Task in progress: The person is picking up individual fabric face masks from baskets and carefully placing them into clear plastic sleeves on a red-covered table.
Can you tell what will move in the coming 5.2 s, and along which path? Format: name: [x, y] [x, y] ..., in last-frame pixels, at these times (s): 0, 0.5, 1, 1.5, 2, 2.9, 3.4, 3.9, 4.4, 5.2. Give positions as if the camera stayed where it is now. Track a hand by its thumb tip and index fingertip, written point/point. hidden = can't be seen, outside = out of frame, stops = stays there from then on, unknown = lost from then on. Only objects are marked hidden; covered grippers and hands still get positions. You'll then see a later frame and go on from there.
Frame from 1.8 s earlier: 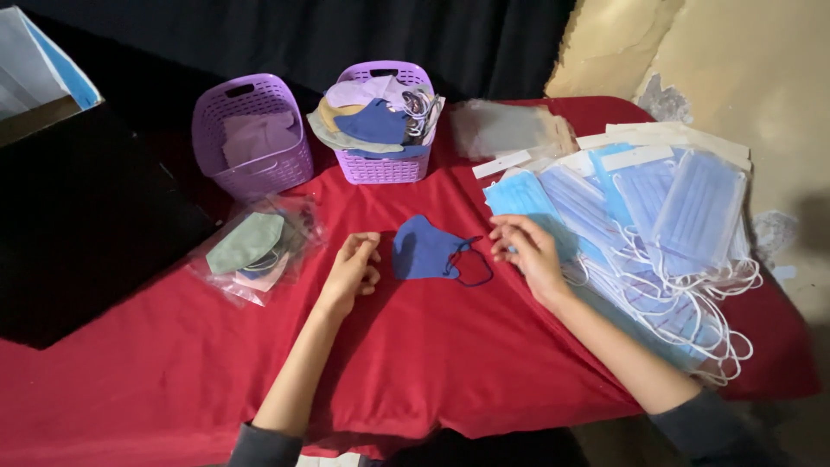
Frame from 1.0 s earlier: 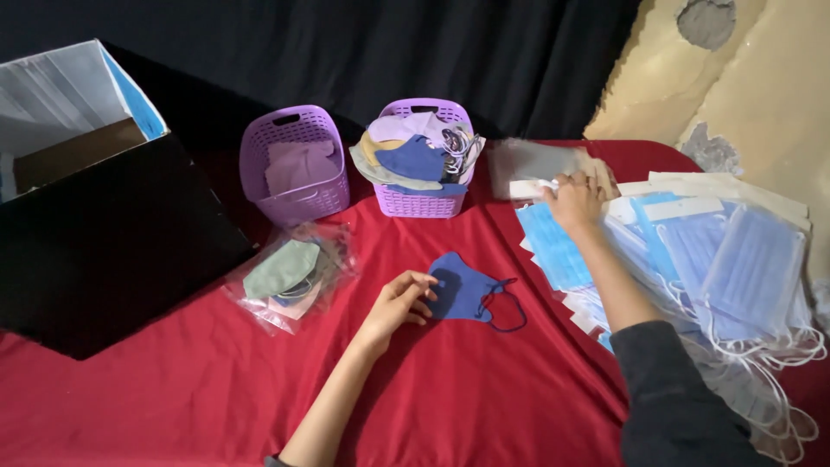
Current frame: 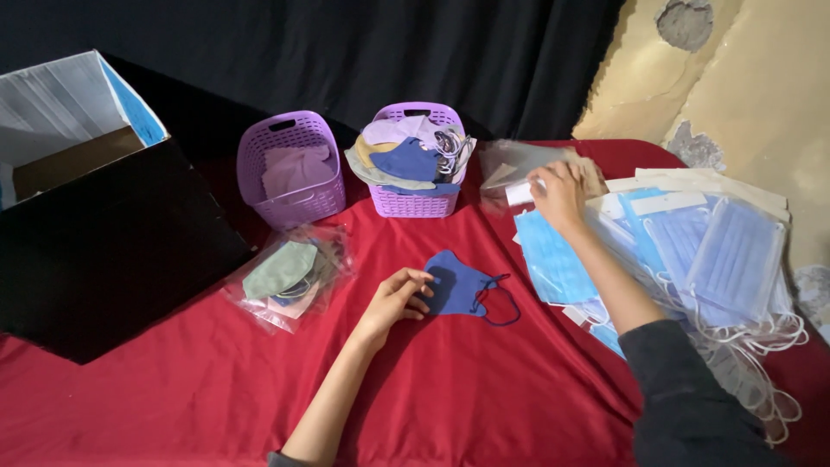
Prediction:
blue fabric face mask: [455, 284] [455, 284] [455, 284] [455, 284] [455, 284] [455, 284] [459, 278] [486, 269] [500, 258] [492, 294]
clear plastic sleeve: [521, 179] [500, 215] [459, 291] [443, 273] [440, 260] [422, 260] [407, 252] [399, 247] stops
left hand: [421, 279]/[431, 278] [417, 255]/[438, 267] [456, 294]/[465, 288] [438, 272]/[447, 265] [448, 286]/[454, 282] [432, 271]/[434, 270] [419, 264]/[421, 263] [412, 258]/[411, 261] stops
right hand: [534, 183]/[533, 177] [524, 196]/[521, 193] [490, 285]/[501, 241] [479, 296]/[472, 283] [485, 290]/[477, 280] [492, 279]/[481, 274] [473, 301]/[470, 288] [526, 260]/[515, 263] [525, 255]/[524, 249] [501, 285]/[500, 259]

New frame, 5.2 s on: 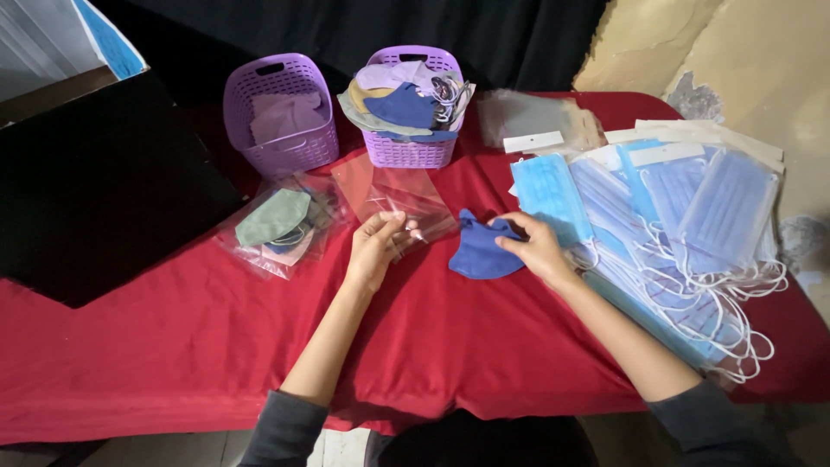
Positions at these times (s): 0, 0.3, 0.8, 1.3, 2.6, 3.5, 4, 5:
blue fabric face mask: [484, 249] [484, 260] [480, 261] [479, 254] [497, 229] [484, 235] [473, 243] [464, 249]
left hand: [403, 215]/[404, 217] [404, 217]/[406, 218] [407, 217]/[407, 218] [407, 218]/[409, 218] [406, 219]/[404, 218] [405, 218]/[404, 218] [413, 221]/[415, 222] [441, 241]/[438, 222]
right hand: [493, 242]/[493, 216] [500, 248]/[481, 240] [475, 284]/[475, 252] [486, 264]/[474, 244] [498, 233]/[508, 196] [492, 242]/[498, 206] [483, 247]/[490, 229] [474, 255]/[478, 233]

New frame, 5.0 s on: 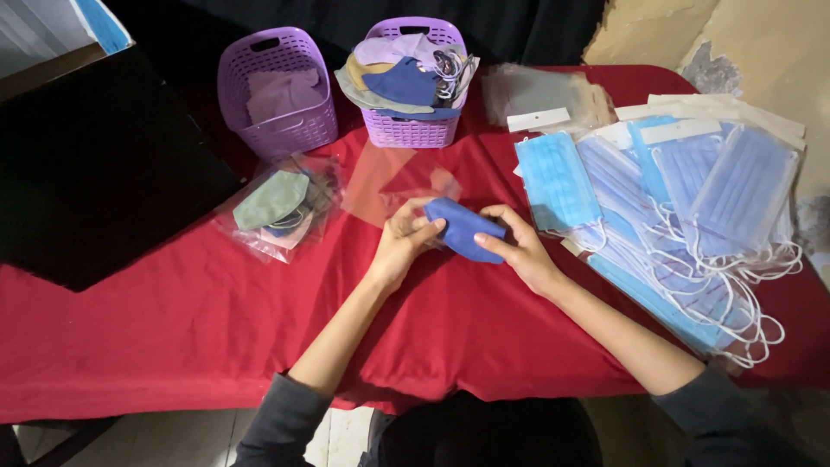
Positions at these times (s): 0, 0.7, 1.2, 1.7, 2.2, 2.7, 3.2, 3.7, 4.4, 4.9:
blue fabric face mask: [466, 230] [461, 244] [475, 233] [474, 239] [479, 242] [460, 225] [462, 218] [454, 217] [436, 206] [316, 176]
clear plastic sleeve: [401, 189] [401, 194] [419, 194] [421, 198] [432, 205] [420, 200] [432, 203] [434, 207] [432, 204] [311, 171]
left hand: [442, 222]/[440, 202] [448, 230]/[448, 204] [453, 237]/[450, 209] [467, 250]/[463, 204] [467, 237]/[474, 225] [443, 221]/[454, 218] [463, 233]/[449, 204] [456, 229]/[455, 220] [460, 242]/[456, 247] [359, 178]/[352, 172]

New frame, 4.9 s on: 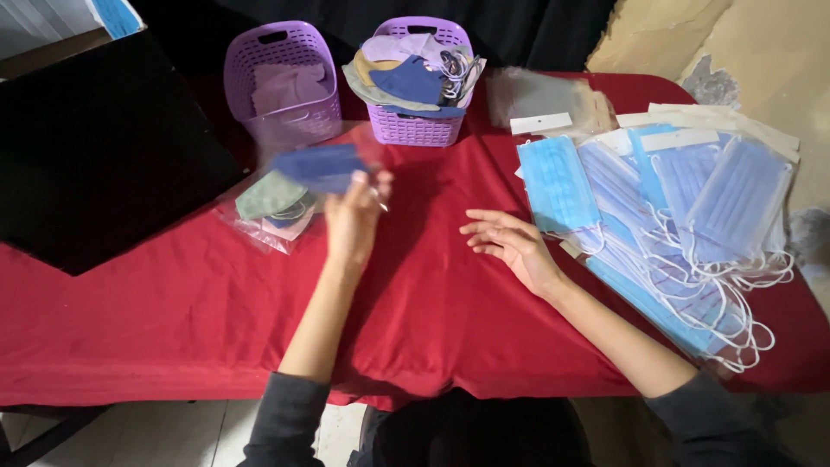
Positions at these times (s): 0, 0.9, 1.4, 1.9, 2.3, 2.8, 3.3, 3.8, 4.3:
blue fabric face mask: [322, 167] [303, 210] stops
clear plastic sleeve: [318, 162] [295, 212] stops
clear plastic sleeve: hidden hidden [544, 100] [545, 101] [562, 92] [553, 152] [463, 238] [455, 238] [456, 216]
left hand: [364, 172]/[358, 166] [411, 197]/[426, 189] [428, 216]/[439, 202] [442, 223]/[454, 213] [441, 221]/[454, 215] [439, 206]/[449, 201] [397, 173]/[453, 197] [445, 220]/[457, 215] [433, 203]/[438, 202]
right hand: [491, 232]/[471, 212] [509, 202]/[495, 187] [574, 103]/[572, 92] [563, 112]/[569, 109] [601, 89]/[603, 88] [568, 120]/[574, 118] [477, 203]/[472, 195] [452, 177]/[442, 159] [434, 86]/[437, 89]

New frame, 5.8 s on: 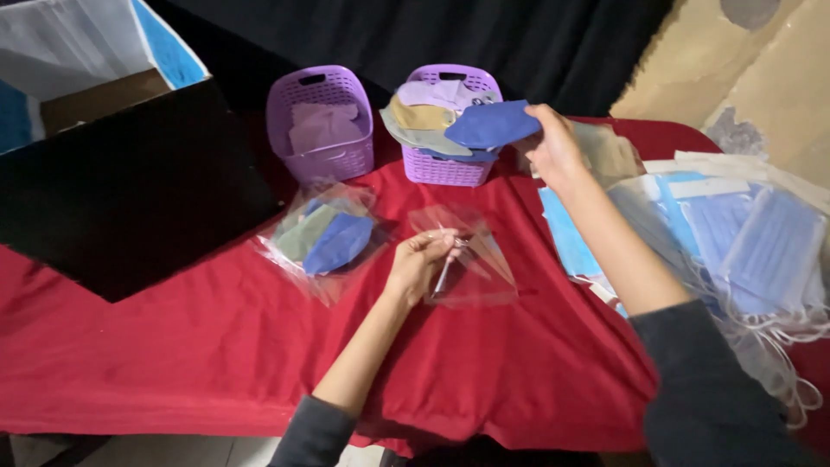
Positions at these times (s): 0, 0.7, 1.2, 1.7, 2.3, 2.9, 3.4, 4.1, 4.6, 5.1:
clear plastic sleeve: [464, 257] [459, 244] [451, 250] [443, 238] [440, 232] [439, 231] [443, 234] [442, 228] [451, 240] [447, 233]
blue fabric face mask: [493, 126] [561, 247] [544, 266] [528, 291] [510, 280] [495, 288] [478, 303] [503, 270] [503, 281] [503, 282]
left hand: [454, 240]/[455, 233] [449, 244]/[437, 220] [444, 232]/[441, 223] [423, 219]/[417, 212] [428, 217]/[420, 208] [423, 217]/[415, 212] [427, 219]/[420, 212] [420, 220]/[416, 215] [426, 229]/[426, 227] [451, 239]/[447, 217]
right hand: [523, 103]/[524, 109] [572, 213]/[564, 220] [553, 248]/[551, 228] [528, 304]/[522, 285] [516, 287]/[520, 282] [499, 298]/[506, 281] [482, 310]/[479, 279] [499, 288]/[500, 274] [498, 297]/[500, 291] [498, 297]/[499, 290]

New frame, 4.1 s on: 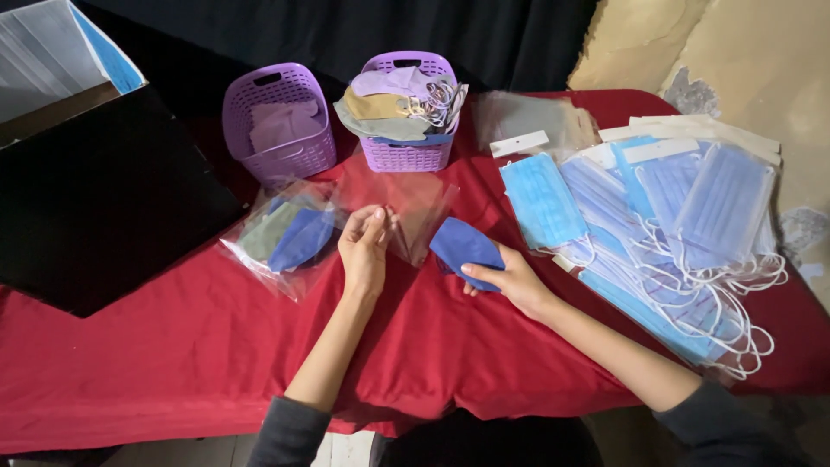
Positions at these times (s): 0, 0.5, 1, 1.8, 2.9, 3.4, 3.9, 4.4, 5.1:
clear plastic sleeve: [405, 217] [416, 228] [407, 221] [420, 215] [406, 218] [422, 225] [431, 228] [437, 227] [442, 225]
blue fabric face mask: [466, 252] [465, 262] [465, 263] [466, 261] [456, 224] [460, 230] [461, 232] [458, 234] [448, 224]
left hand: [381, 210]/[378, 206] [389, 219]/[390, 217] [411, 227]/[406, 205] [435, 245]/[430, 213] [428, 231]/[424, 210] [454, 252]/[448, 239] [467, 264]/[458, 255] [453, 244]/[450, 240] [460, 258]/[459, 258]
right hand: [464, 270]/[465, 256] [461, 279]/[464, 273] [462, 279]/[464, 272] [463, 280]/[464, 270] [477, 256]/[475, 247] [478, 256]/[477, 255] [473, 261]/[474, 265] [470, 261]/[468, 267] [484, 250]/[476, 258]

